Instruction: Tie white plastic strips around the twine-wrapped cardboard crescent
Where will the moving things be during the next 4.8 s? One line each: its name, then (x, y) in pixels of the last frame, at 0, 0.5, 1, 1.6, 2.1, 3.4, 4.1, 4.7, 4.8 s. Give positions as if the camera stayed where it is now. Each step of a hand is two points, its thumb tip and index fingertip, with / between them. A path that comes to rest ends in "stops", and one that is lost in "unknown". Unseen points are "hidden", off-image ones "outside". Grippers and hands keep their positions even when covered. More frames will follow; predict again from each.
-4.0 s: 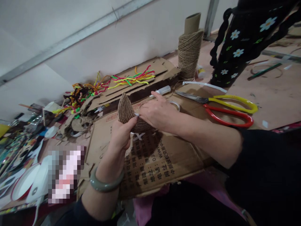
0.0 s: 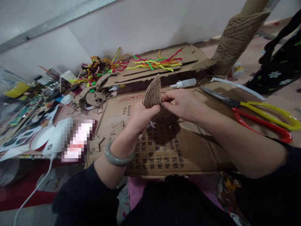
twine-wrapped cardboard crescent: (155, 104) (154, 103) (148, 103) (145, 100) (146, 101) (154, 111) (161, 104) (163, 95) (163, 95)
white plastic strip: hidden (162, 102) (155, 97) (154, 95) (155, 96) (165, 109) stops
left hand: (162, 107)/(161, 104) (163, 105)/(161, 101) (157, 98)/(153, 97) (156, 98)/(154, 95) (156, 98)/(151, 95) (160, 102)/(158, 95) (162, 98)/(152, 97) (165, 102)/(159, 103) (166, 102)/(159, 102)
right hand: (164, 103)/(161, 105) (164, 100)/(160, 101) (162, 98)/(159, 100) (161, 98)/(159, 102) (165, 95)/(161, 102) (161, 95)/(153, 94) (157, 91)/(147, 90) (162, 87)/(161, 80) (162, 87)/(161, 80)

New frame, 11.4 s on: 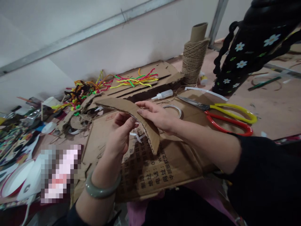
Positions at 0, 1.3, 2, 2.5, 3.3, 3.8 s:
twine-wrapped cardboard crescent: (136, 113) (128, 118) (125, 115) (128, 115) (132, 115) (134, 114)
white plastic strip: (137, 124) (139, 118) (135, 113) (137, 113) (141, 113) (143, 114)
left hand: (138, 117)/(132, 115) (138, 118)/(137, 113) (136, 115)/(135, 113) (139, 116)/(137, 112) (143, 118)/(142, 116) (142, 119)/(143, 118)
right hand: (136, 110)/(133, 105) (138, 116)/(141, 121) (140, 116)/(140, 118) (141, 116)/(142, 117) (143, 117)/(145, 118) (145, 116)/(147, 118)

